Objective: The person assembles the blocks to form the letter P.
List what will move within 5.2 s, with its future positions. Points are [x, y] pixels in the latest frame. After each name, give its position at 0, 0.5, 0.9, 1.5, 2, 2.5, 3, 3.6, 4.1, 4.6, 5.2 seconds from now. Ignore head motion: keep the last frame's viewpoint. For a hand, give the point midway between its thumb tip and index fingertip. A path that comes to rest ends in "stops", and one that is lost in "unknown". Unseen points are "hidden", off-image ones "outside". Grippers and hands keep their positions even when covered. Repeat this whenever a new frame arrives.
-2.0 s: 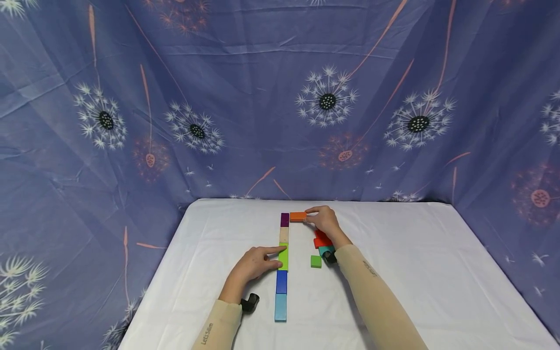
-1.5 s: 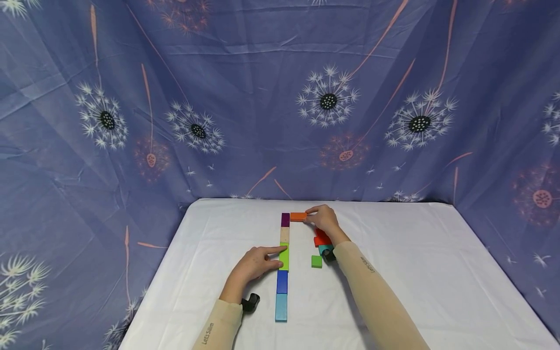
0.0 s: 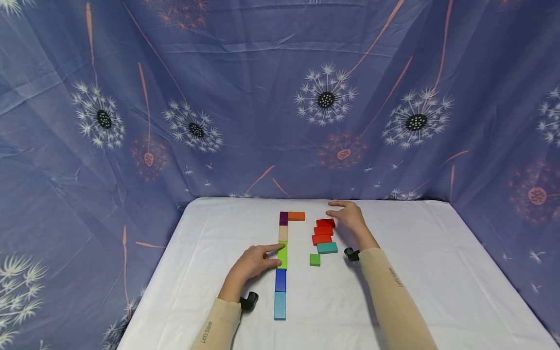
red rectangular block: [326, 223] [326, 223] [326, 223] [326, 222] [324, 219] [319, 215] [318, 216] stops
right hand: [329, 209] [336, 219] [337, 224] [336, 225] [334, 221] [329, 216] [327, 218] [324, 217] [323, 218] [322, 218] [334, 225]

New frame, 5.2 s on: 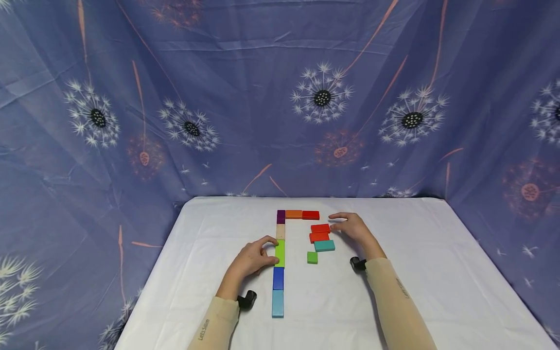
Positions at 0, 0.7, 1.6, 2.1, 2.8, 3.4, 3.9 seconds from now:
red rectangular block: [320, 228] [320, 228] [320, 229] [320, 230] [321, 229] [326, 224] [330, 218]

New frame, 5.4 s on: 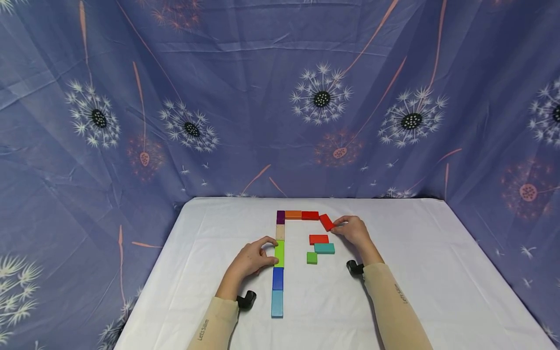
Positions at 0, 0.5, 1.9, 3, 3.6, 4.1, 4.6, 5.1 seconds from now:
small green square block: [312, 258] [312, 258] [312, 258] [312, 257] [310, 252] [304, 243] [296, 240] [292, 241]
right hand: [335, 231] [333, 231] [316, 251] [314, 262] [312, 255] [305, 246] [296, 243] [291, 244]

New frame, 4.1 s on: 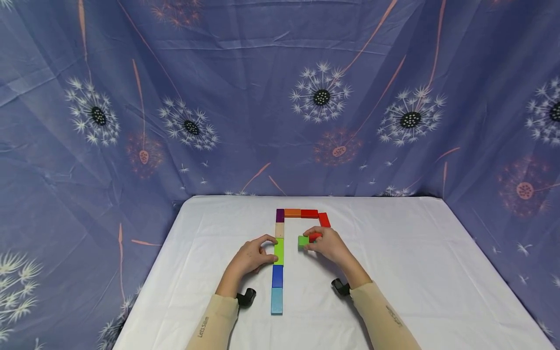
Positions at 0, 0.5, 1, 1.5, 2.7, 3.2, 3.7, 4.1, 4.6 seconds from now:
small green square block: [304, 241] [295, 238] [291, 239] stops
right hand: [304, 244] [296, 241] [291, 242] [289, 242] [317, 230] [328, 234] [328, 238] stops

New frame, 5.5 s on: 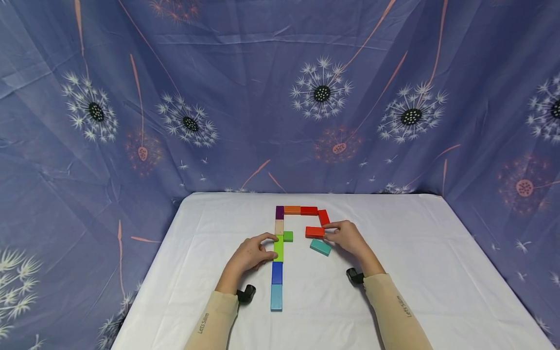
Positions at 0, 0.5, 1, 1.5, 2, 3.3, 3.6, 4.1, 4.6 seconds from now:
orange-red rectangular block: [315, 232] [307, 234] [303, 235] stops
teal rectangular block: [320, 247] [320, 247] [320, 247] [320, 247] [320, 247] [320, 248] [319, 251] [317, 257] [317, 258]
right hand: [324, 234] [316, 235] [312, 237] [311, 237] [312, 238] [325, 249] [325, 255] [323, 260] [319, 258]

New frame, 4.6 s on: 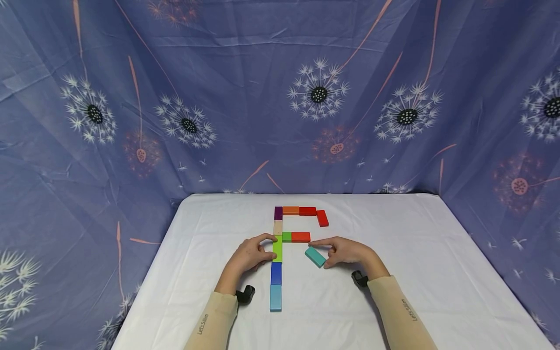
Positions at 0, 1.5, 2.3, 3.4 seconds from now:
teal rectangular block: [315, 257] [322, 236] stops
right hand: [318, 258] [325, 241] stops

